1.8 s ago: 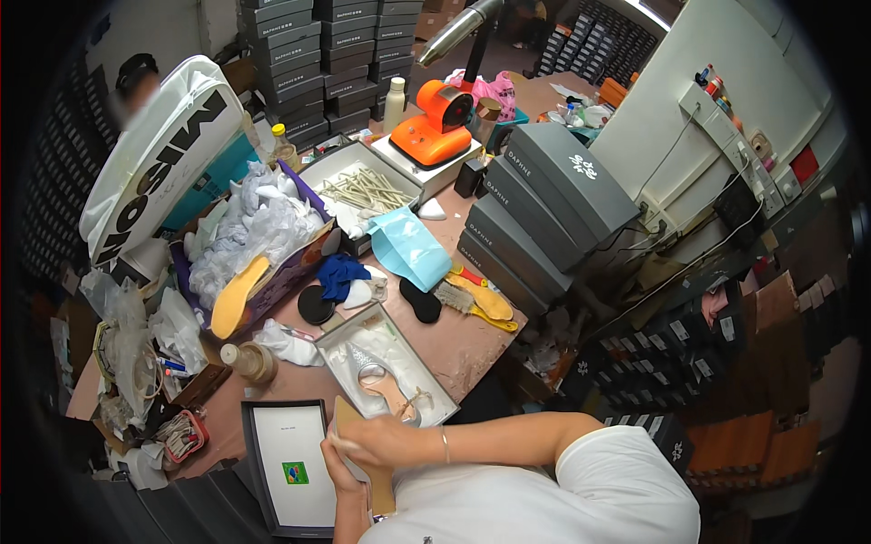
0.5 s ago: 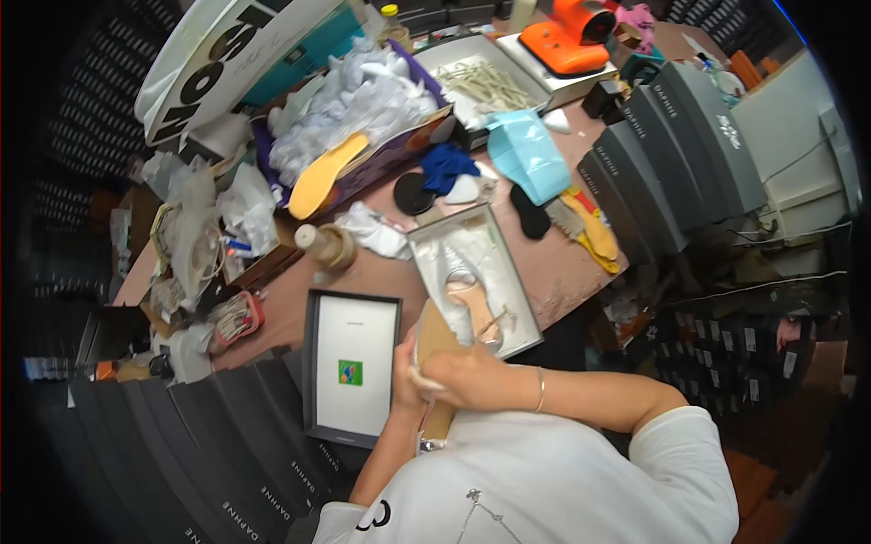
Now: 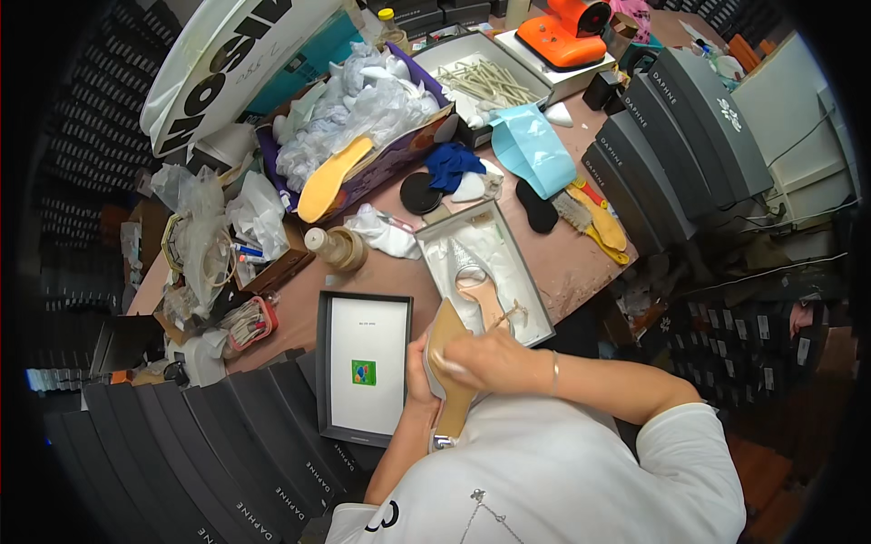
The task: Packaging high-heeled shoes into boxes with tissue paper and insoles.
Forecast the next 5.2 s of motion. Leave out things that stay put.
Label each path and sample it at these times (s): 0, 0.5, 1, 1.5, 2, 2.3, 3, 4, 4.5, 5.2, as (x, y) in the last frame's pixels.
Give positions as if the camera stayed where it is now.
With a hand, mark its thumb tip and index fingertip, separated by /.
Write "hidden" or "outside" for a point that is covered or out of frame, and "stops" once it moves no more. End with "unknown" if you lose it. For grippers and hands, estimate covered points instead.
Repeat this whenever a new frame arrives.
silver high-heeled shoe: (450, 374) (443, 378) (358, 350) (353, 358) stops
silver high-heeled shoe: (479, 290) (479, 290) (483, 296) (476, 289) (425, 313) (458, 340) (449, 348) (472, 355) (454, 359) (448, 360)
small beige wiping cloth: (450, 364) (442, 345) (531, 344) (516, 336) (548, 317) (460, 311) (446, 308) (473, 285) (465, 297) (447, 295)
left hand: (426, 337)/(456, 327) (412, 336)/(445, 327) (335, 323)/(328, 300) (371, 305)/(418, 284) (376, 275)/(417, 263) (431, 300)/(470, 297) (425, 306)/(458, 303) (442, 327)/(475, 323) (439, 301)/(465, 303) (421, 316)/(449, 309)
right hand: (450, 363)/(457, 354) (451, 389)/(456, 385) (506, 355)/(493, 325) (500, 321)/(479, 312) (525, 314)/(524, 305) (465, 324)/(468, 314) (448, 319)/(452, 312) (464, 308)/(471, 300) (459, 305)/(468, 297) (444, 320)/(440, 303)

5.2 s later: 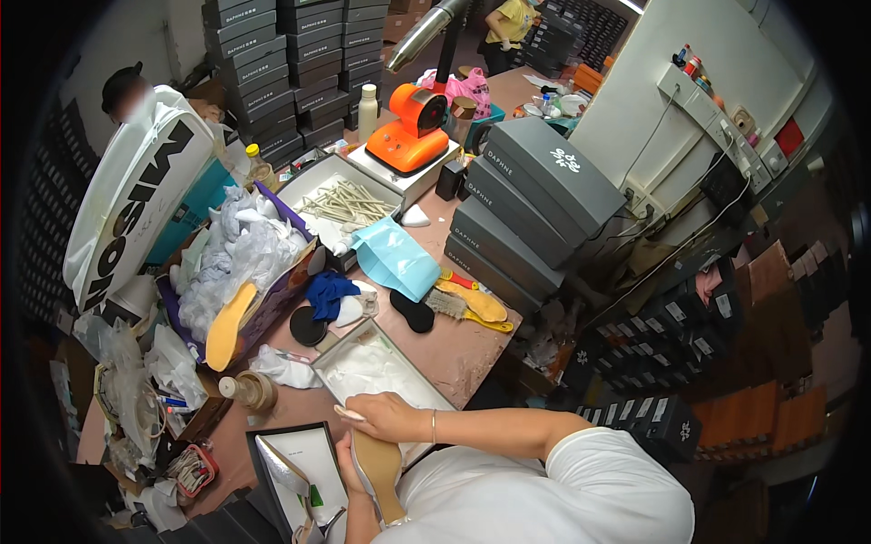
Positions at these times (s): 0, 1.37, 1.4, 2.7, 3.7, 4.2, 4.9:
silver high-heeled shoe: (293, 486) (293, 486) (293, 486) (293, 486) (344, 432) (300, 400) (325, 417)
silver high-heeled shoe: (377, 466) (384, 468) (386, 472) (367, 421) (390, 404) (350, 439) (387, 466)
small beige wiping cloth: (350, 413) (342, 401) (346, 416) (416, 451) (434, 431) (405, 462) (381, 422)
left hand: (338, 436)/(360, 423) (343, 439)/(371, 423) (345, 435)/(373, 421) (316, 424)/(301, 403) (369, 462)/(368, 451) (303, 417)/(332, 390) (353, 433)/(379, 411)
right hand: (354, 434)/(346, 421) (360, 453)/(352, 445) (362, 461)/(357, 451) (394, 461)/(388, 458) (410, 440)/(407, 438) (375, 473)/(371, 472) (396, 439)/(389, 434)

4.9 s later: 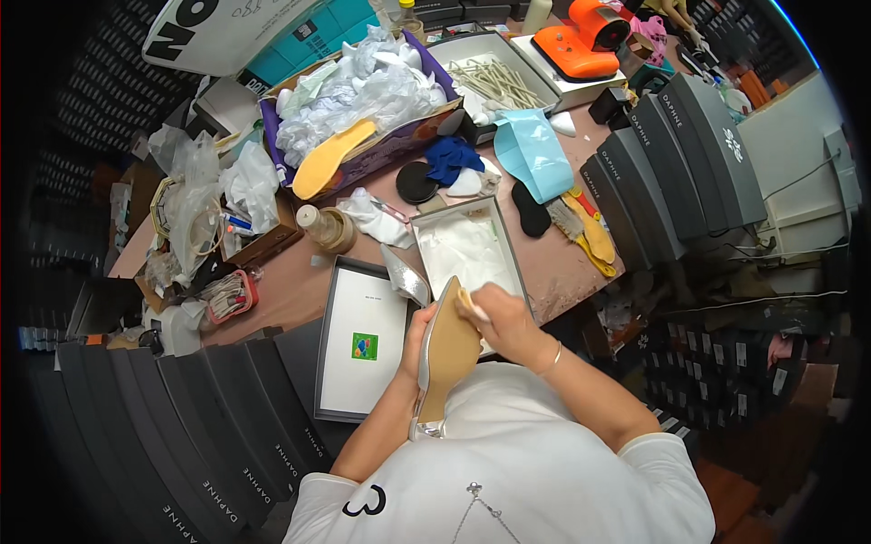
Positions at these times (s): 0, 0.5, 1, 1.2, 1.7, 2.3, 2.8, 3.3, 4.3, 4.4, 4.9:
silver high-heeled shoe: (406, 279) (411, 273) (412, 274) (412, 273) (394, 259) (409, 309) (427, 296) (422, 276) (425, 287) (433, 291) (432, 292)
silver high-heeled shoe: (445, 356) (441, 360) (433, 361) (435, 346) (441, 306) (506, 271) (480, 284) (514, 253) (535, 253) stops
small beige wiping cloth: (471, 306) (438, 313) (417, 341) (411, 366) (504, 179) stops
left hand: (428, 307)/(464, 295) (424, 302)/(468, 292) (417, 303)/(456, 298) (419, 299)/(454, 292) (408, 259)/(436, 236) (415, 322)/(415, 319) (423, 313)/(441, 294) (420, 303)/(441, 286) (424, 313)/(440, 302) (431, 316)/(451, 304) (425, 312)/(458, 302)
right hand: (472, 331)/(468, 323) (440, 335)/(447, 328) (431, 312)/(436, 305) (430, 338)/(436, 327) (464, 352)/(450, 339) (511, 303)/(495, 300) (497, 299)/(468, 301) (534, 282)/(521, 286) (477, 388)/(479, 376) (475, 393)/(476, 383) (504, 369)/(490, 347)

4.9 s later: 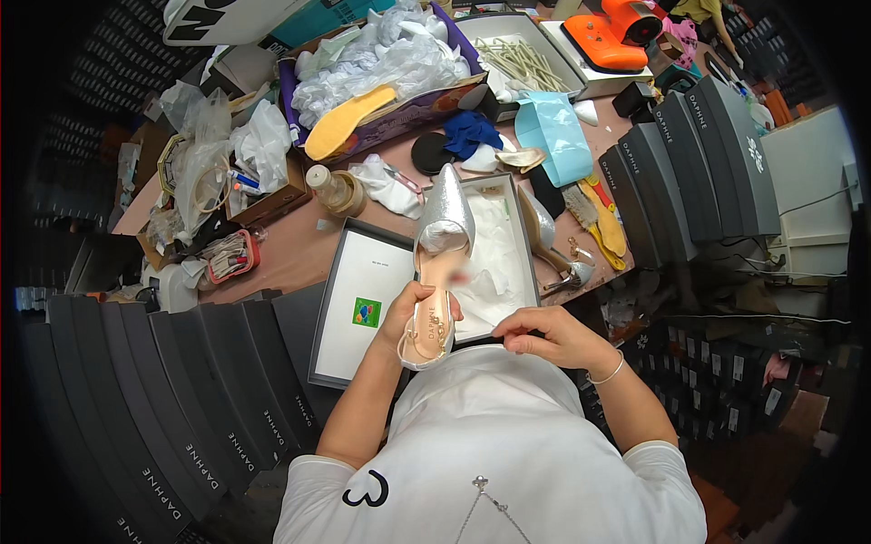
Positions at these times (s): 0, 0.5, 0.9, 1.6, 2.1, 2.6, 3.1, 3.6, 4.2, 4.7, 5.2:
silver high-heeled shoe: (438, 265) (412, 278) (391, 268) (465, 272) (469, 274) (463, 271) (459, 263) (450, 262) (455, 263) (465, 259) (387, 286)
small crumpled paper wad: hidden hidden hidden hidden hidden hidden hidden (457, 268) (450, 163) (434, 124) (434, 124)
left hand: (429, 286)/(464, 278) (409, 296)/(432, 283) (391, 287)/(408, 275) (468, 290)/(477, 286) (473, 301)/(462, 283) (469, 314)/(471, 303) (469, 308)/(478, 296) (471, 324)/(479, 300) (469, 324)/(476, 303) (470, 301)/(481, 296) (400, 326)/(413, 303)
right hand: (506, 352)/(494, 327) (465, 383)/(442, 349) (476, 294)/(469, 270) (479, 205)/(481, 196) (520, 234)/(513, 222) (502, 292)/(496, 278) (526, 279)/(520, 260) (456, 262)/(459, 273) (479, 190)/(480, 188) (561, 271)/(570, 256) (479, 237)/(482, 225)

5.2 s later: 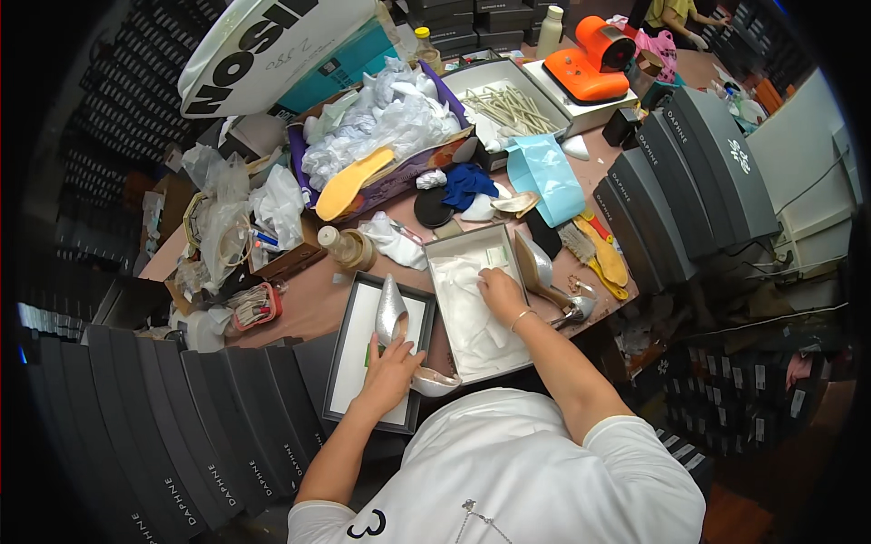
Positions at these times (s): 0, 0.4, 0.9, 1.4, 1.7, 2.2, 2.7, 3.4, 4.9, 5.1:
silver high-heeled shoe: (543, 279) (543, 279) (543, 279) (543, 279) (538, 275) (532, 274) (572, 292) (517, 344) (503, 335) (461, 346)
white tissue shoe sleeve: (479, 306) (467, 293) (475, 330) (451, 278) (459, 269) (454, 287) (445, 281) (478, 315) (480, 342) (470, 350)
left hand: (410, 369)/(421, 348) (445, 279)/(442, 265) (430, 346)/(440, 329) (395, 306)/(405, 289) (417, 294)/(427, 279) (435, 319)/(443, 302) (460, 298)/(461, 262) (468, 327)/(485, 293) (486, 355)/(498, 321) (443, 345)/(456, 308)
right hand: (480, 284)/(483, 271) (509, 316)/(506, 305) (481, 324)/(470, 289) (597, 293)/(600, 298) (570, 304)/(569, 300) (518, 311)/(528, 293) (571, 329)/(564, 313) (549, 346)/(510, 341) (505, 348)/(498, 323) (526, 376)/(527, 357)

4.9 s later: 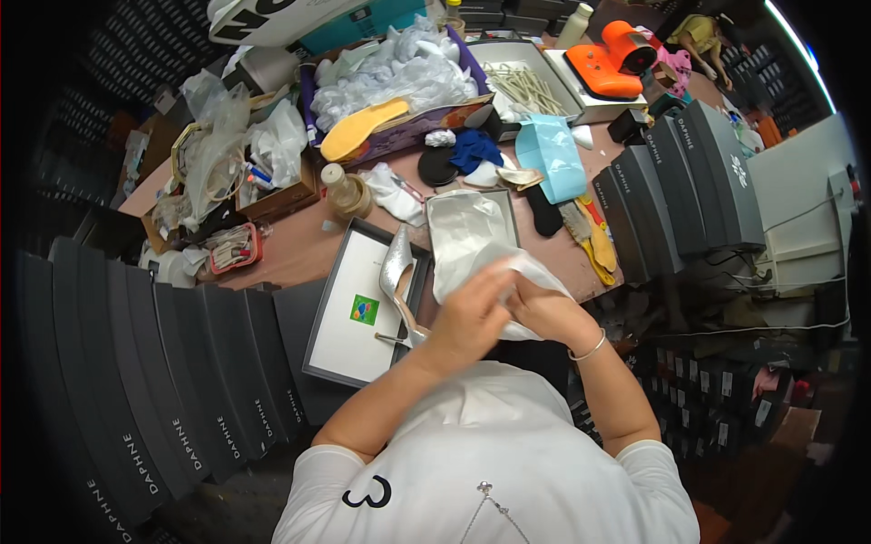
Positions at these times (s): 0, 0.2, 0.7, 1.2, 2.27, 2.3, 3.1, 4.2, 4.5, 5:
silver high-heeled shoe: (401, 286) (401, 286) (401, 286) (401, 286) (407, 289) (407, 285) (454, 287) hidden hidden hidden
silver high-heeled shoe: (514, 292) (488, 290) (499, 309) (480, 289) (509, 245) (509, 245) (509, 245) hidden hidden hidden
gray shoebox lid: (366, 306) (366, 306) (366, 306) (366, 306) (366, 306) (366, 306) (374, 308) (483, 271) (490, 291) (612, 412)
gray shoebox base: (475, 256) (475, 256) (475, 256) (475, 256) (475, 256) (475, 256) (475, 256) (448, 270) (455, 279) (581, 411)
white tissue shoe sleeve: (506, 288) (511, 289) (504, 308) (476, 299) (486, 259) (496, 254) (496, 254) hidden hidden hidden
left hand: (497, 310)/(514, 275) (453, 295)/(473, 257) (448, 320)/(467, 303) (441, 343)/(438, 325) (417, 333)/(421, 329) (421, 331)/(426, 326) (330, 314)/(320, 288) (420, 249)/(412, 249) (429, 244)/(437, 249) (530, 372)/(534, 354)
right hand: (507, 310)/(501, 284) (537, 336)/(538, 317) (515, 339)/(513, 283) (433, 415)/(404, 408) (495, 275)/(499, 244) (501, 284)/(503, 252) (469, 321)/(465, 297) (489, 248)/(497, 248) (486, 303)/(510, 270) (605, 431)/(601, 425)

